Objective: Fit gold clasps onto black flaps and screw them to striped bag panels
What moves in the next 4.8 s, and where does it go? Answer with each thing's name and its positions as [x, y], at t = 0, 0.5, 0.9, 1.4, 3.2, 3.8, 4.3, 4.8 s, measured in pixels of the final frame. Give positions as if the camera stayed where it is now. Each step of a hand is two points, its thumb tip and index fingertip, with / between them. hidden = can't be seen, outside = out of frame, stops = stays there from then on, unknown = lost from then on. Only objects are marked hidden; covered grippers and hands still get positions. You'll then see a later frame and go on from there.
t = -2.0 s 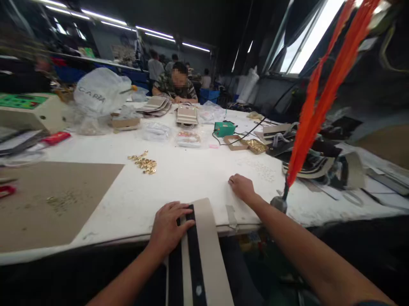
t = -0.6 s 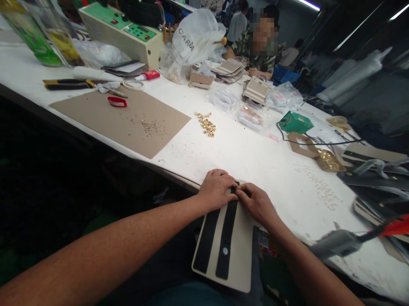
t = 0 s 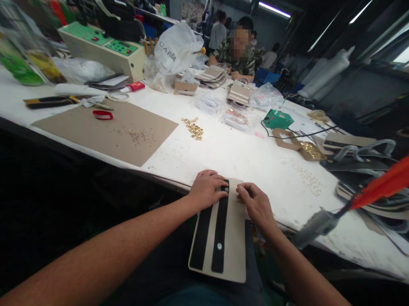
beige striped bag panel with black face, handle and gold clasps: [220, 231] [223, 226] [223, 226] [222, 228] [223, 229] [226, 230] [230, 228] [262, 203]
grey electric screwdriver: [314, 228] [316, 226] [309, 195] [273, 169] [257, 167] [290, 216] [322, 232] [322, 232]
right hand: [240, 188]/[238, 192] [298, 228]/[312, 233] [292, 198]/[293, 193] [244, 163]/[249, 171] [229, 169]/[234, 176] [286, 220]/[285, 212] [277, 253]/[287, 237] [290, 219]/[276, 212]

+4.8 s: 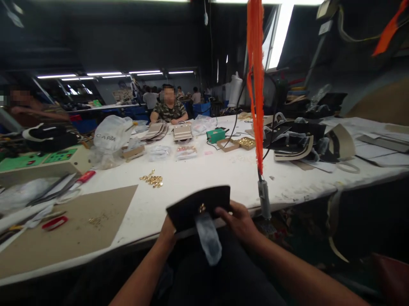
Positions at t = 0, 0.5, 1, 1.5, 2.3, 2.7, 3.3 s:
beige striped bag panel with black face, handle and gold clasps: [199, 211] [202, 223] [198, 227] [199, 231] [192, 246] [196, 244] [192, 257]
right hand: [217, 209]/[215, 210] [220, 203]/[224, 196] [211, 235]/[210, 234] [207, 253]/[202, 253] [194, 233]/[191, 230] [196, 233]/[197, 228] [198, 236]/[193, 236]

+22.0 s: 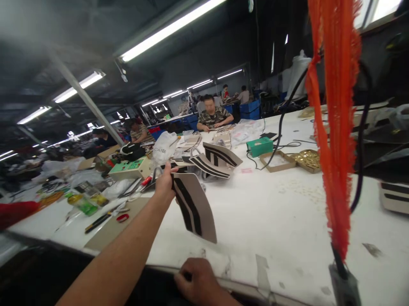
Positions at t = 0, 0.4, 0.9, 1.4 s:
beige striped bag panel with black face and handle: [194, 207] outside outside [204, 265]
bunch of black and beige striped panels: [216, 161] [212, 180] stops
left hand: [169, 164]/[178, 169] [107, 230]/[123, 238] [137, 261]/[155, 264] outside/[172, 298]
right hand: [177, 278]/[183, 285] outside outside [200, 237]/[204, 234]

